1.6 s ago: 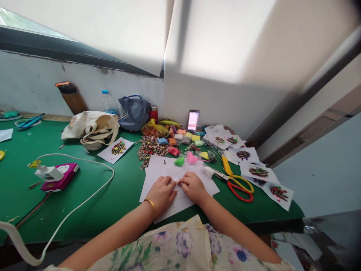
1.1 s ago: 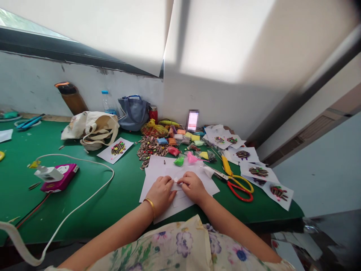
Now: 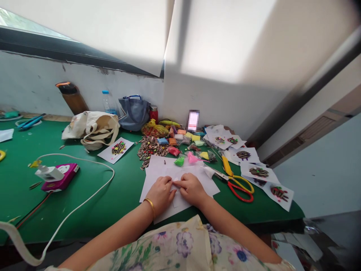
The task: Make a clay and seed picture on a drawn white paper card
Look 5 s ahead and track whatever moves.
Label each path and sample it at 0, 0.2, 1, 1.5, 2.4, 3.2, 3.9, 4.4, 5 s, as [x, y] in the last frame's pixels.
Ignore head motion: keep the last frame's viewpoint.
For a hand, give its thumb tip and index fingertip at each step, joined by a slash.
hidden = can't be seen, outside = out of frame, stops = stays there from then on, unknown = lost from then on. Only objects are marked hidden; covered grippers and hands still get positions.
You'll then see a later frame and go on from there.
right hand: [181, 187]/[173, 184] [184, 184]/[175, 179] [184, 182]/[176, 176] [185, 182]/[177, 179] [181, 188]/[174, 185] [182, 186]/[174, 181] [181, 187]/[172, 183] [181, 187]/[173, 183] [185, 182]/[176, 177]

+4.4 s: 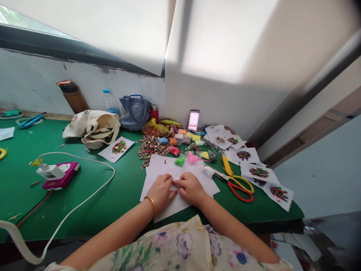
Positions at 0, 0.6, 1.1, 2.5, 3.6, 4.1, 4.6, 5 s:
small white paper card with drawing: [175, 179] [175, 179] [175, 179] [178, 158] [178, 159] stops
left hand: [175, 190]/[175, 181] [175, 191]/[176, 181] [174, 191]/[175, 179] [168, 160]/[165, 163] [177, 170]/[176, 167] [170, 162]/[171, 160] [177, 171]/[172, 162] [177, 171]/[172, 163]
right hand: [181, 186]/[173, 183] [185, 181]/[177, 176] [185, 181]/[177, 176] [195, 166]/[200, 156] [181, 168]/[177, 167] [182, 168]/[177, 166] [178, 171]/[175, 168] [178, 170]/[174, 168]

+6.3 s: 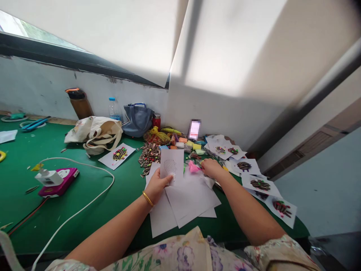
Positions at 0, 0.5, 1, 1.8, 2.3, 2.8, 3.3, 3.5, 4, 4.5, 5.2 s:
thin pink clay tool: hidden hidden [207, 157] [184, 177] [182, 177] [181, 180] [180, 180] [180, 180] [181, 179] stops
left hand: [174, 175]/[169, 167] [175, 176]/[173, 170] [172, 174]/[167, 166] [174, 174]/[173, 170] [175, 176]/[174, 173] [176, 175]/[175, 170] [176, 175]/[174, 169] [175, 175]/[174, 170] [176, 177]/[176, 172] [176, 177]/[176, 172] [175, 176]/[174, 168]
right hand: [205, 169]/[204, 170] [206, 170]/[204, 170] [211, 161]/[206, 153] [180, 174]/[180, 174] [183, 179]/[181, 177] [182, 182]/[179, 181] [182, 182]/[180, 183] [182, 182]/[179, 183] [183, 180]/[181, 181] stops

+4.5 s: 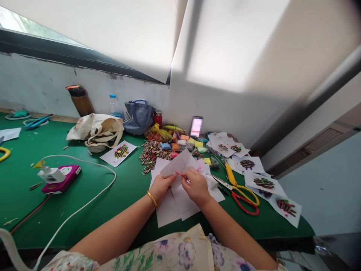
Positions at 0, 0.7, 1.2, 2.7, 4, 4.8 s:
thin pink clay tool: [183, 177] [184, 176] [183, 177] [184, 174] [186, 171] [182, 172]
left hand: [177, 175]/[177, 170] [176, 174]/[175, 166] [175, 171]/[173, 165] [174, 172]/[172, 163] [164, 164]/[172, 165] [178, 179]/[179, 174]
right hand: [184, 177]/[181, 177] [186, 177]/[182, 176] [185, 178]/[182, 178] [185, 174]/[183, 173] [188, 172]/[186, 171] [185, 172]/[181, 172]

